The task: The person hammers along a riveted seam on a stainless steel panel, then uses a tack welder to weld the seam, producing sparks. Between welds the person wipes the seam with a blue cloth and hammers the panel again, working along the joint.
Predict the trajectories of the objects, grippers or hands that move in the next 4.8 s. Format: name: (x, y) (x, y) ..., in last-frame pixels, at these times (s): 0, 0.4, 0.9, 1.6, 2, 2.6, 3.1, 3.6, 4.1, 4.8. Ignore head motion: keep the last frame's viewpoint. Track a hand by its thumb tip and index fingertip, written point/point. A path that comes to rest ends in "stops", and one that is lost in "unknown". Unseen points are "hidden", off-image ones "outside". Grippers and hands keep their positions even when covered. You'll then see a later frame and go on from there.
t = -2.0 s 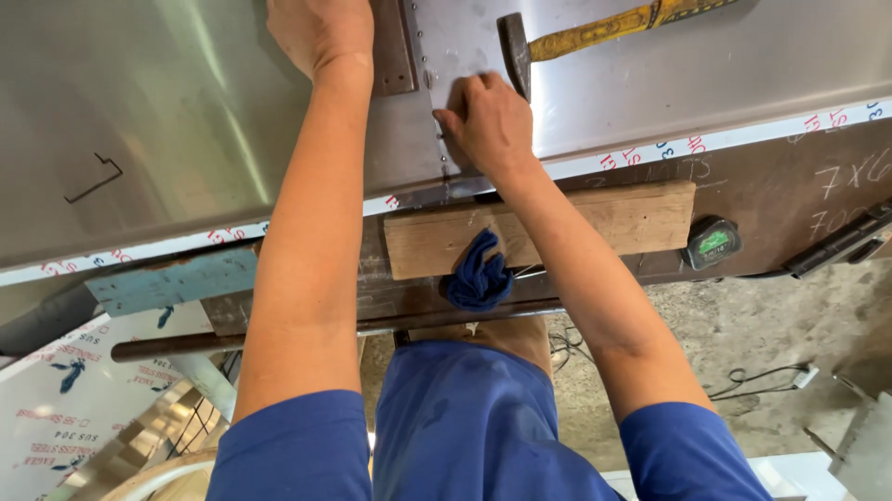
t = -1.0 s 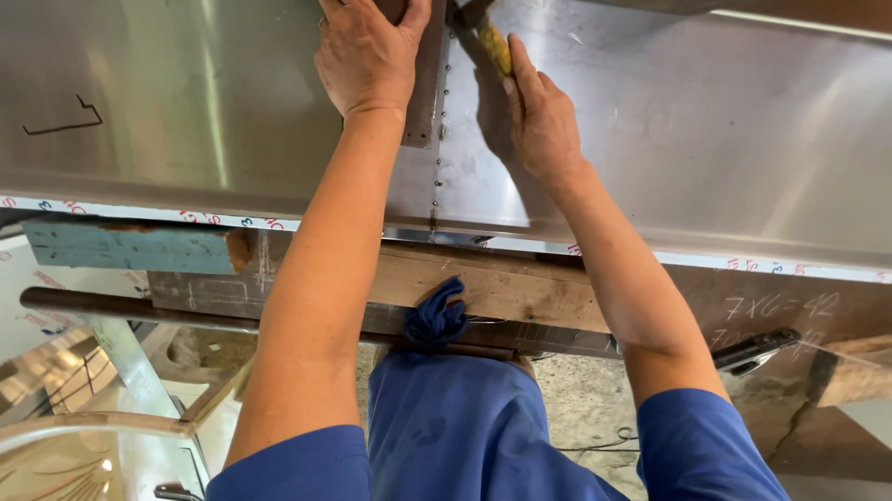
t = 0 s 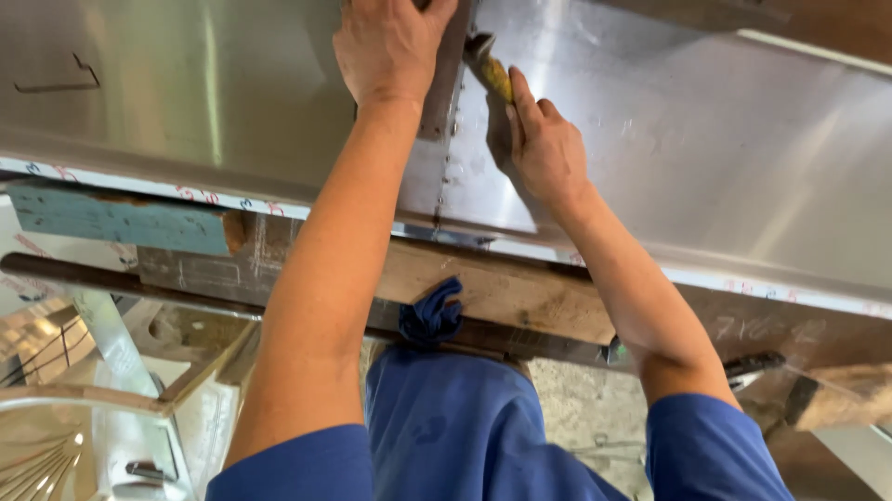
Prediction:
hammer with yellow handle: (503, 86) (511, 108) (493, 128) (521, 109) (534, 47) (521, 61) (522, 81) (512, 90) (506, 120) (518, 105)
right hand: (512, 111)/(518, 63) (510, 131)/(517, 83) (498, 150)/(503, 108) (535, 148)/(537, 122) (545, 76)/(561, 89) (536, 83)/(559, 95) (534, 110)/(555, 116) (527, 122)/(550, 128) (522, 145)/(548, 145) (532, 126)/(551, 128)

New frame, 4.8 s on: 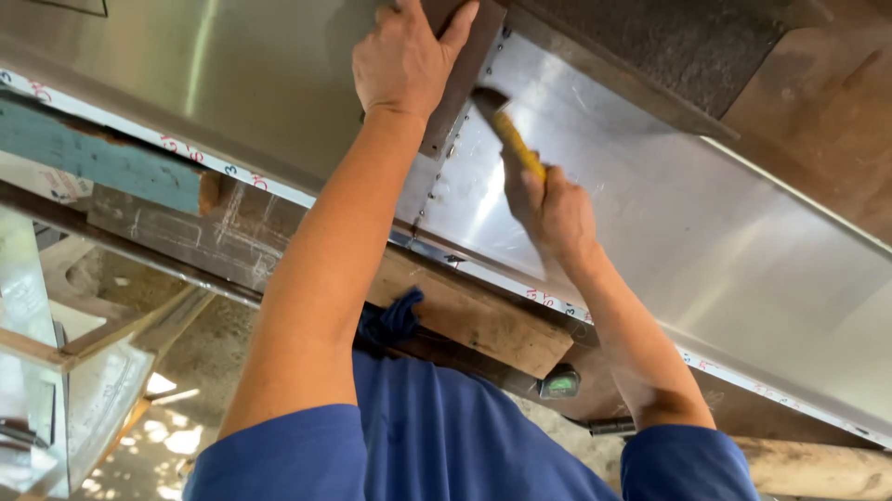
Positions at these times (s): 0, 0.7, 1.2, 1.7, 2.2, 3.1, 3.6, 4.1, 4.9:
hammer with yellow handle: (519, 146) (566, 153) (612, 175) stops
black welding electrode holder: (613, 426) (613, 426) (613, 426) (689, 432) (834, 415) (526, 96) (525, 95) (525, 94) (534, 99)
left hand: (470, 4)/(405, 11) (472, 3)/(423, 22) outside outside outside outside stops
right hand: (527, 169)/(543, 175) (562, 176)/(587, 181) (624, 344)/(637, 343) (656, 414)/(663, 427) (777, 409)/(789, 406) (511, 158)/(524, 156) stops

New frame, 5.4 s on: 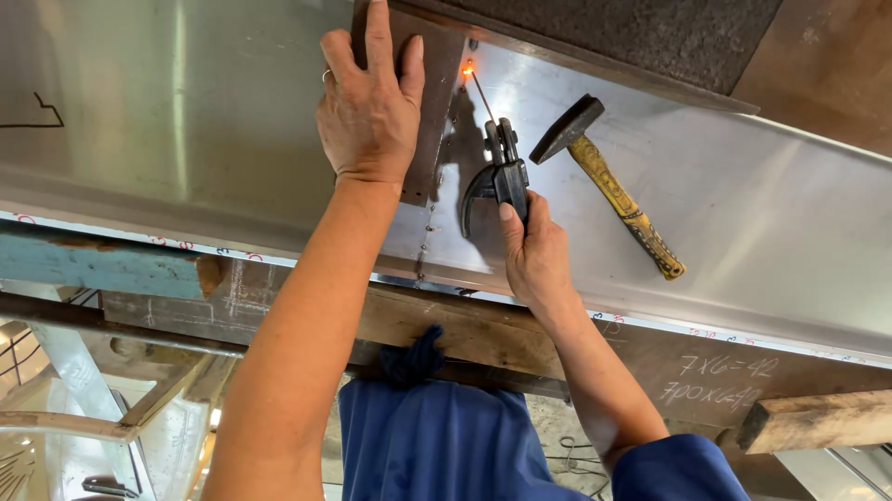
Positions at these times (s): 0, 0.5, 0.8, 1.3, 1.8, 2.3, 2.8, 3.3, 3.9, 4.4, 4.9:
black welding electrode holder: (507, 175) (504, 174) (504, 174) (508, 177) (502, 199) (502, 199) (497, 226) (494, 224) (494, 242) (486, 241) (487, 254)
left hand: (414, 42)/outside (415, 42)/outside (415, 42)/outside (414, 44)/outside (413, 42)/outside (413, 42)/outside (415, 42)/(374, 16) (414, 46)/(378, 20) (415, 42)/(376, 20) (415, 40)/(379, 30) (408, 40)/(376, 42)
right hand: (504, 208)/(517, 194) (501, 206)/(513, 196) (500, 205)/(513, 194) (504, 210)/(518, 195) (501, 229)/(512, 219) (500, 229)/(511, 217) (498, 254)/(514, 237) (494, 251)/(507, 234) (495, 268)/(512, 249) (487, 269)/(501, 249) (490, 280)/(504, 259)

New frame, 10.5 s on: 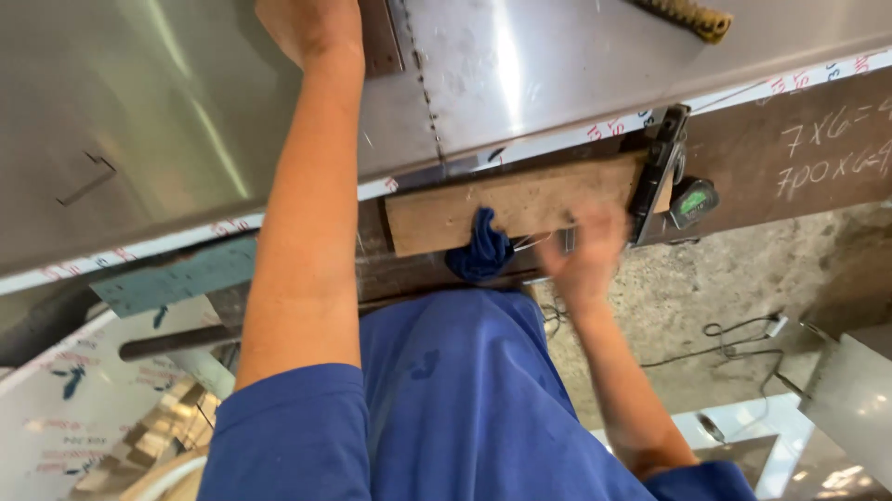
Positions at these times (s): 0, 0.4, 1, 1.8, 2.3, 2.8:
dark blue cloth: (479, 252) (489, 184) outside outside outside outside
right hand: (550, 220)/(581, 196) (510, 184)/(510, 161) outside outside (398, 24)/outside (394, 2)/outside

